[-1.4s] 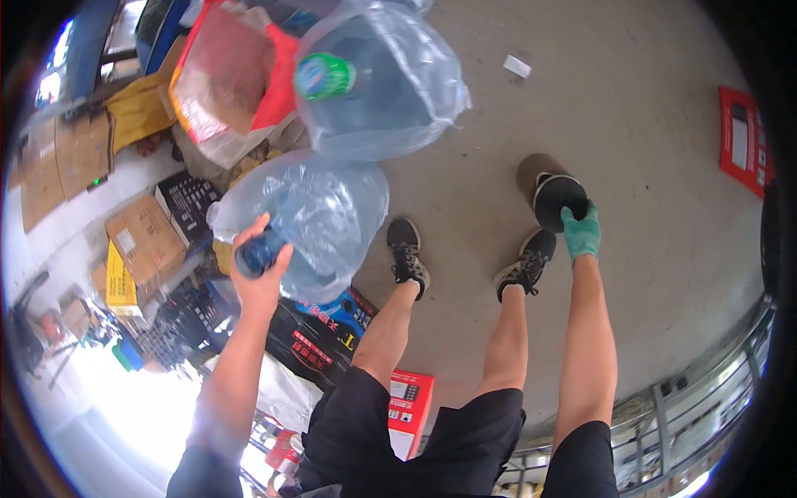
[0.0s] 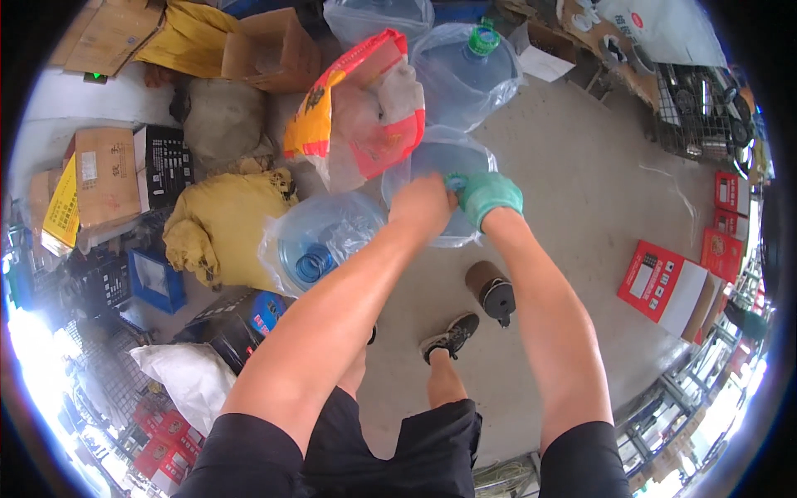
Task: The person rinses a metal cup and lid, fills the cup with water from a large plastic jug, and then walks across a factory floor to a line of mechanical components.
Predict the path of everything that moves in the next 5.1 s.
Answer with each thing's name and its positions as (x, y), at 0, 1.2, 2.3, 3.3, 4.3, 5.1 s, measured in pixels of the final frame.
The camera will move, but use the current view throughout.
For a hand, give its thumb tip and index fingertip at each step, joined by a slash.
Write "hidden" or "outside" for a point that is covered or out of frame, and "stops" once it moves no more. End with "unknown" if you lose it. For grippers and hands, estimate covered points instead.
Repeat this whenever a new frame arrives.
white jug cap with blue label: hidden (455, 185) (455, 185) (455, 185) (438, 188) (435, 197)
green plastic cap seal: (453, 187) hidden hidden hidden hidden (428, 125)
loose green work glove: hidden (356, 349) (384, 189) (414, 155) (402, 181) (436, 243)
left hand: (453, 190)/(435, 189) (365, 312)/(367, 317) (422, 153)/(416, 164) (447, 179)/(440, 175) (446, 172)/(433, 172) (435, 204)/(434, 203)
right hand: (463, 194)/(472, 192) (494, 188)/(495, 183) (488, 353)/(487, 337) (457, 221)/(460, 208) (449, 187)/(452, 181) (456, 230)/(453, 214)

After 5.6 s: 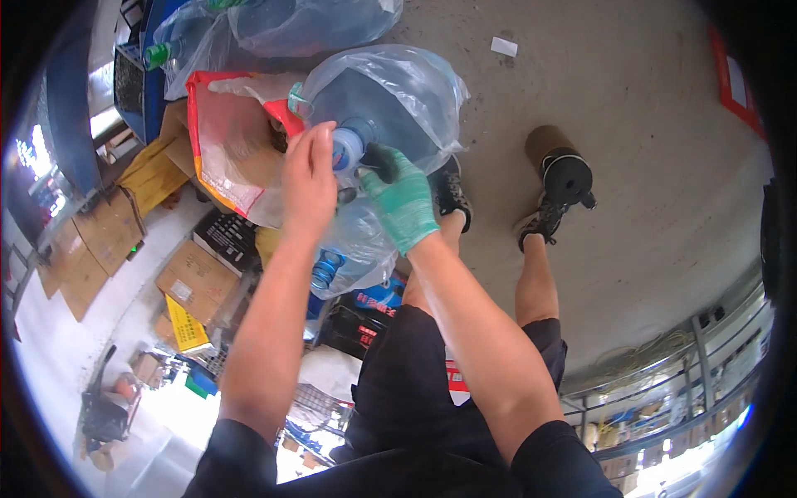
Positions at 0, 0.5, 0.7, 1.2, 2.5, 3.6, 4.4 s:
white jug cap with blue label: (344, 149) (352, 142) (351, 141) (352, 140) (354, 145) (357, 151) (617, 391)
loose green work glove: (345, 194) hidden hidden hidden hidden (390, 217) (463, 267)
left hand: (323, 131)/(333, 126) (347, 108)/(350, 118) (346, 107)/(348, 119) (345, 107)/(350, 117) (347, 107)/(352, 118) (360, 172)/(355, 192) (596, 322)/(581, 317)
right hand: (362, 171)/(371, 146) (352, 179)/(369, 151) (352, 174)/(363, 149) (367, 160)/(362, 146) (358, 178)/(363, 172) (474, 210)/(470, 204) (516, 253)/(506, 243)

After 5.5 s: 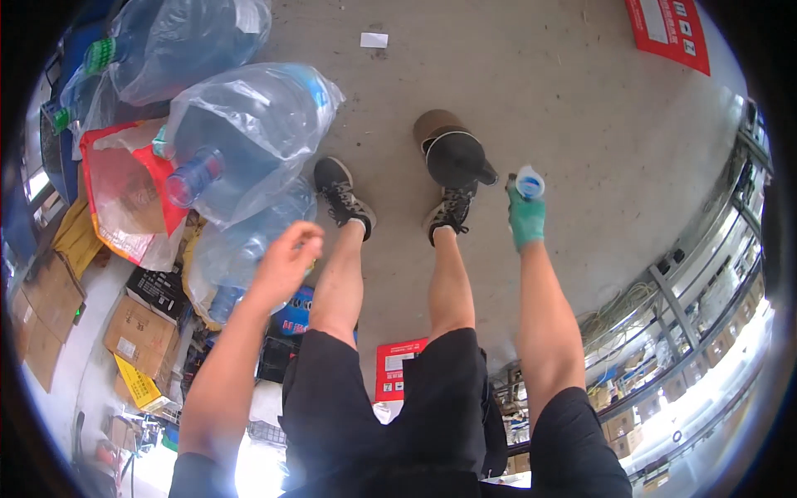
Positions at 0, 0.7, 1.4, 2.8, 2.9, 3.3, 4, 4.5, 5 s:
brown electric kettle with black hinged lid: (450, 149) (445, 151) (406, 118) (277, 103) (269, 94) (265, 80) (377, 40) (410, 16) (390, 15)
white jug cap with blue label: (529, 184) (490, 171) (471, 154) (397, 163) (382, 148) (385, 119) hidden hidden (477, 9)
left hand: (314, 243)/(314, 234) (464, 193)/(448, 165) (412, 243)/(400, 230) (253, 196)/(156, 204) (252, 191)/(160, 181) (264, 202)/(165, 166) (371, 77)/(325, 58) (424, 43)/(387, 50) (414, 41)/(388, 53)
right hand: (509, 192)/(505, 191) (470, 191)/(469, 174) (445, 165)/(434, 159) (337, 173)/(339, 154) (331, 151)/(329, 140) (356, 105)/(341, 110) (431, 96)/(428, 86) (446, 56)/(445, 52) (459, 17)/(467, 6)

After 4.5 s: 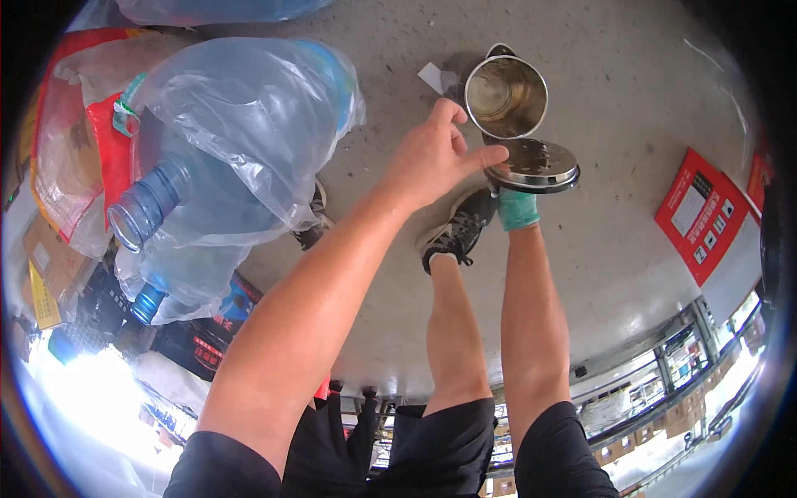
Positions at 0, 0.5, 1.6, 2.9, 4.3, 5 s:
brown electric kettle with black hinged lid: (502, 97) (491, 95) (501, 96) (505, 99) (476, 100) (538, 99)
large water jug in clear plastic wrap: (237, 139) (237, 139) (251, 138) (377, 95) (377, 103) (393, 110)
white jug cap with blue label: hidden (579, 167) (599, 216) (561, 197) (515, 149) (559, 153)
loose green work glove: hidden hidden hidden (308, 43) (321, 69) (356, 78)
left hand: (504, 159)/(456, 124) (495, 150)/(455, 129) (238, 191)/(217, 136) (470, 148)/(489, 93) (458, 168)/(493, 114) (489, 170)/(508, 127)
right hand: (501, 156)/(501, 147) (557, 161)/(572, 153) (564, 200)/(572, 190) (542, 203)/(509, 188) (474, 164)/(481, 146) (520, 152)/(527, 139)

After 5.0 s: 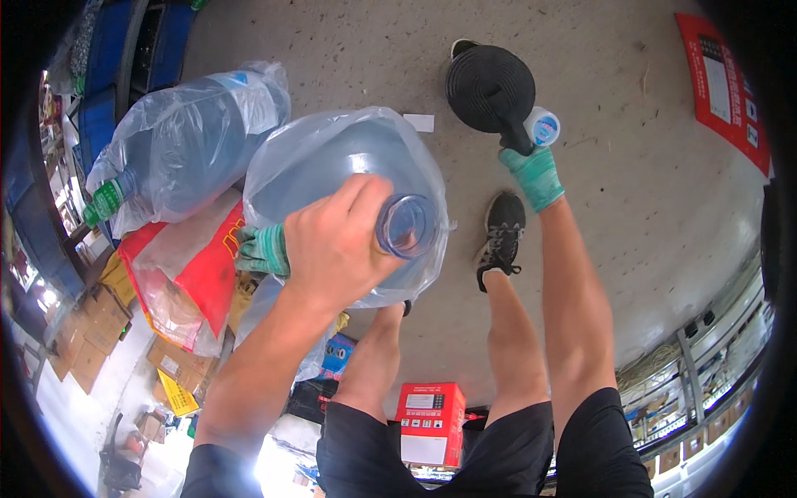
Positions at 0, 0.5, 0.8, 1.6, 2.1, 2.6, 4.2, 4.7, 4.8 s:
large water jug in clear plastic wrap: (349, 203) (354, 190) (353, 184) (381, 145) (384, 145) (380, 150) stops
white jug cap with blue label: (542, 127) (507, 105) (475, 112) (512, 191) (514, 187) (511, 183) stops
loose green work glove: (263, 250) (262, 228) (262, 217) (301, 148) (319, 134) (335, 123) stops
left hand: (404, 229)/(388, 195) (410, 216)/(394, 170) (411, 200)/(392, 159) (450, 133)/(431, 107) (459, 129)/(442, 99) (462, 124)/(444, 94) stops
right hand: (501, 151)/(506, 133) (510, 120)/(510, 97) (504, 126)/(498, 99) (542, 192)/(523, 148) (543, 190)/(523, 142) (538, 190)/(521, 138) stops

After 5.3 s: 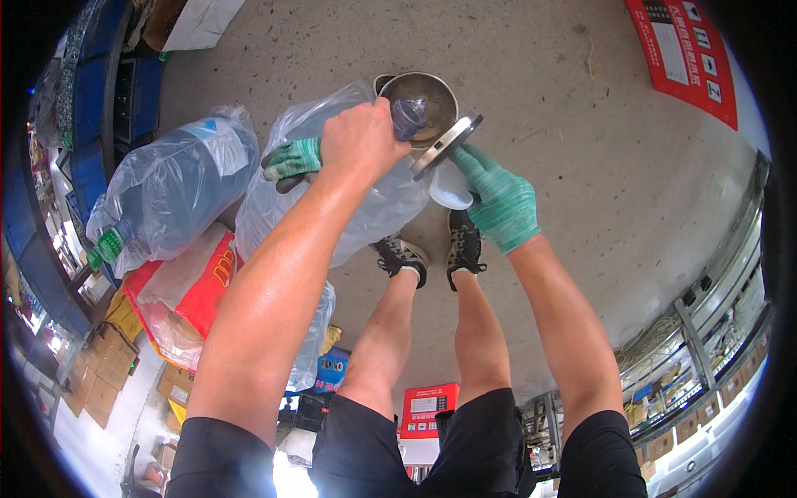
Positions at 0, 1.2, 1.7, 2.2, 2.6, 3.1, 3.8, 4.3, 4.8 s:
large water jug in clear plastic wrap: (329, 181) (328, 181) (322, 193) (255, 249) (230, 287) (237, 306) (224, 329) (239, 313) (255, 291)
white jug cap with blue label: (451, 187) (452, 187) (452, 191) (451, 170) (423, 129) (424, 124) (235, 352) (247, 355) hidden
loose green work glove: (291, 162) (292, 161) (267, 203) (204, 294) hidden hidden hidden hidden hidden
left hand: (401, 143)/(380, 122) (401, 143)/(381, 121) (383, 180)/(363, 156) (284, 259)/(260, 238) (256, 317)/(230, 298) (265, 342)/(241, 328) (201, 359)/(220, 351) (226, 330)/(241, 334) (221, 339)/(238, 340)
right hand: (477, 189)/(455, 150) (478, 188)/(456, 150) (476, 190)/(453, 149) (471, 173)/(454, 141) (442, 137)/(428, 102) (439, 128)/(417, 94) (243, 374)/(266, 383) (271, 366)/(290, 373) (461, 196)/(472, 180)

